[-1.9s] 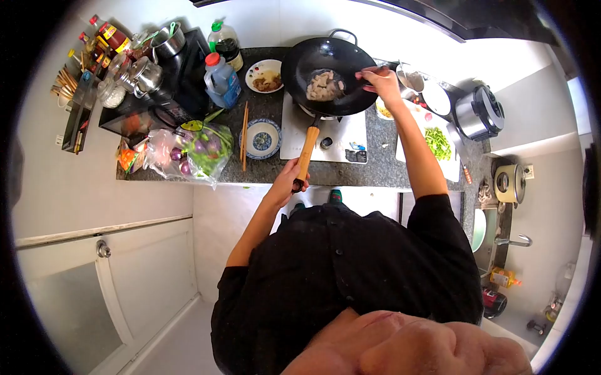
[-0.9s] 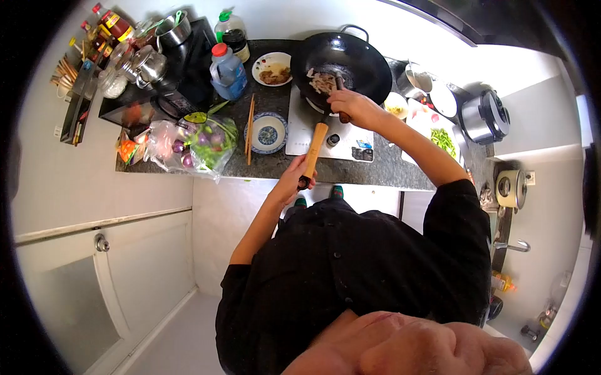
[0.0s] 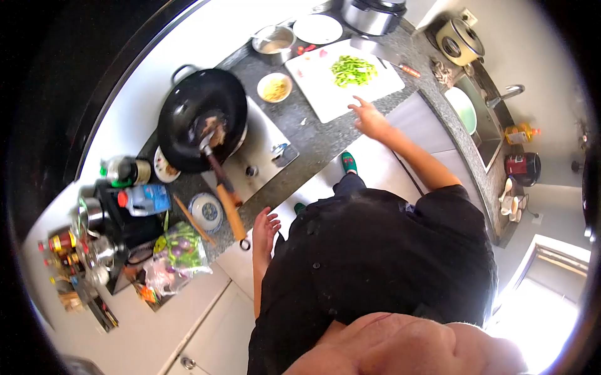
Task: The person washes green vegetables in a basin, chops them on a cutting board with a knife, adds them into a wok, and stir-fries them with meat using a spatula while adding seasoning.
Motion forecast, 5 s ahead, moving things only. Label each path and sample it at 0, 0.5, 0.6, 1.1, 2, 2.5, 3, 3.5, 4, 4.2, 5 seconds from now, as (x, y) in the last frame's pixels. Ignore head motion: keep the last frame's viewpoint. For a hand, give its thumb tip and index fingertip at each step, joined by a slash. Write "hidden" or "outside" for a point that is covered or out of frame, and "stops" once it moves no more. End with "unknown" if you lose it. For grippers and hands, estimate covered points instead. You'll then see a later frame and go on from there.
cleaver with wooden handle: (383, 53) (381, 50) (379, 49) (402, 60) (378, 62) (339, 46) (216, 89) (309, 50) (365, 62) (368, 71) (356, 82)
chopped green vegetables: (353, 70) (353, 70) (353, 70) (360, 72) (354, 71) (329, 37) (212, 114) (209, 128) stops
left hand: (263, 213)/(269, 209) (350, 107)/(346, 101) (359, 78)/(355, 71) (365, 56)/(357, 52) (376, 60)/(372, 51) (336, 31)/(328, 21) (203, 95)/(191, 93) (267, 67)/(263, 56) (342, 77)/(329, 66) (345, 70)/(332, 58) (357, 70)/(349, 58)
right hand: (359, 122)/(349, 106) (406, 66)/(405, 63) (403, 64)/(401, 61) (409, 84)/(412, 90) (381, 86)/(381, 90) (350, 71)/(350, 75) (239, 102)/(246, 105) (342, 76)/(344, 81) (392, 75)/(395, 75) (396, 84)/(398, 85) (360, 101)/(363, 105)

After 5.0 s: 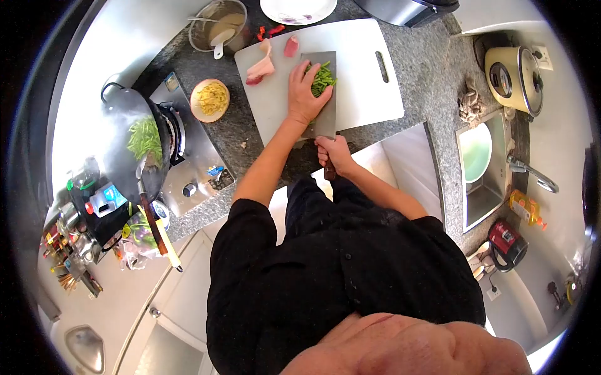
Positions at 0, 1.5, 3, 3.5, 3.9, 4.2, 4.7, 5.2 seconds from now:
black wok with wooden handle: (133, 144) (133, 144) (125, 165) (126, 161) stops
metal spatula with dark wooden handle: (146, 204) (146, 204) (143, 239) (144, 153) (112, 175) (126, 205) (123, 177) (130, 158)
cleaver with wooden handle: (322, 106) (121, 239) (267, 137) stops
chopped green vegetables: (145, 140) (145, 140) (145, 140) (153, 125) (138, 144) (139, 158) (140, 139) (143, 131)
sliced meat pieces: (150, 151) (150, 151) (150, 151) (143, 122) (137, 151) (142, 164) (136, 148) (130, 132)
left hand: (330, 87)/(320, 67) (99, 163)/(91, 162) (148, 258)/(153, 254) (144, 255)/(150, 250) stops
right hand: (318, 139)/(321, 146) (162, 233)/(168, 233) (142, 283)/(135, 282) (105, 207)/(107, 199) (104, 228)/(98, 227) (118, 250)/(114, 251) (106, 233)/(103, 226) (99, 213)/(100, 202)

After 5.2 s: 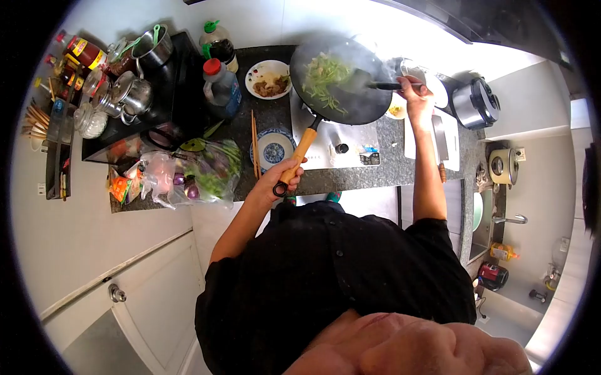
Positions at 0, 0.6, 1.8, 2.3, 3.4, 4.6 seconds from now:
metal spatula with dark wooden handle: (381, 85) (359, 71) (378, 87) (362, 82) (384, 92) (387, 126)
chopped green vegetables: (327, 80) (324, 87) (326, 81) (325, 87) (335, 83) (355, 92)
sliced meat pieces: (317, 69) hidden (320, 64) (307, 76) (324, 88) hidden
left hand: (295, 160)/(306, 161) (294, 160)/(306, 161) (295, 160)/(306, 161) (296, 161)/(306, 162) (277, 163)/(294, 166) (284, 216)/(290, 209)
right hand: (401, 80)/(402, 79) (363, 89)/(360, 82) (398, 88)/(394, 83) (377, 90)/(372, 82) (405, 80)/(401, 81) (386, 157)/(389, 156)

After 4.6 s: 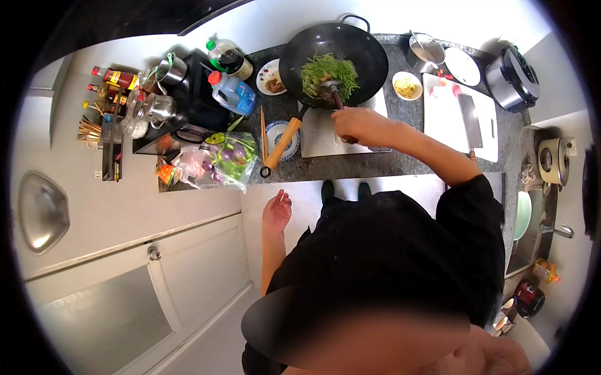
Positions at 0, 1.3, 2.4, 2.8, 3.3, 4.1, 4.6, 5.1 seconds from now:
metal spatula with dark wooden handle: (339, 105) (385, 82) (349, 77) (346, 93) (329, 92) (313, 90) (314, 96) (318, 101)
left hand: (276, 198)/(281, 191) (307, 190)/(307, 185) outside outside (148, 342)/(152, 363) (171, 183)/(164, 183) (168, 172)/(169, 179) (154, 175)/(155, 179)
right hand: (349, 138)/(351, 137) (392, 83)/(389, 78) (364, 70)/(361, 67) (369, 96)/(368, 85) (348, 88)/(347, 82) (325, 85)/(326, 81) (326, 92)/(328, 90) (331, 99)/(334, 94)

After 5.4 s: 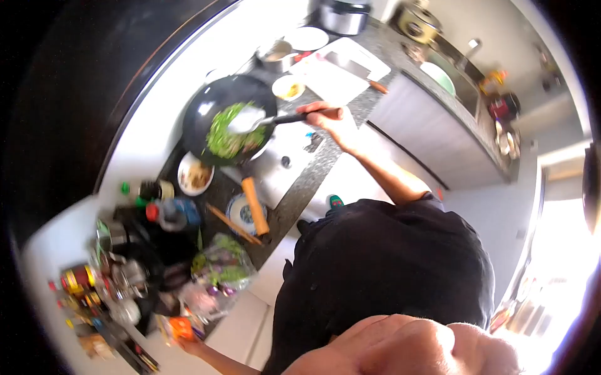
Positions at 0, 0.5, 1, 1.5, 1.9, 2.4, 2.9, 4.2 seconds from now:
metal spatula with dark wooden handle: (284, 119) (441, 133) (499, 215) (520, 239) (527, 240) (495, 199) (384, 169) (316, 104)
orange and white seasoning packet: (177, 328) (230, 155) (395, 147) (464, 204) (478, 215) (444, 212) (330, 216) (260, 145)
left hand: (172, 332)/(170, 327) (220, 160)/(225, 145) (403, 146)/(400, 137) (470, 207)/(466, 195) (481, 216)/(479, 207) (434, 214)/(431, 207) (314, 203)/(321, 193) (250, 155)/(264, 163)
right hand: (311, 119)/(305, 112) (447, 148)/(448, 141) (496, 228)/(499, 221) (516, 248)/(518, 242) (524, 250)/(526, 246) (506, 215)/(506, 211) (419, 177)/(417, 171) (354, 105)/(350, 96)

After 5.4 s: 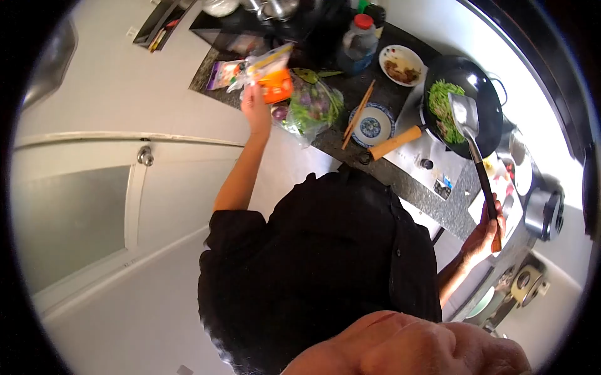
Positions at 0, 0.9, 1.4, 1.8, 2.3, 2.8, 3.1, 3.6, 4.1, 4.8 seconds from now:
metal spatula with dark wooden handle: (479, 167) (500, 311) (477, 336) (473, 335) (476, 333) (493, 325) (522, 301) (524, 216) (489, 168) (490, 160)
orange and white seasoning packet: (270, 75) hidden hidden hidden hidden hidden hidden (226, 72) stops
left hand: (257, 87)/(264, 88) (330, 106)/(327, 101) (385, 170)/(381, 166) (376, 173)/(371, 170) (363, 174)/(358, 173) (342, 173)/(338, 173) (320, 164)/(319, 162) (309, 179)/(313, 173) (266, 127)/(269, 122) (227, 83)/(229, 81)
right hand: (494, 223)/(499, 214) (489, 322)/(492, 322) (471, 335)/(475, 335) (466, 334)/(469, 333) (469, 333)/(472, 333) (484, 335)/(486, 335) (507, 325)/(512, 325) (527, 264)/(532, 258) (512, 208)/(514, 198) (514, 195)/(516, 186)

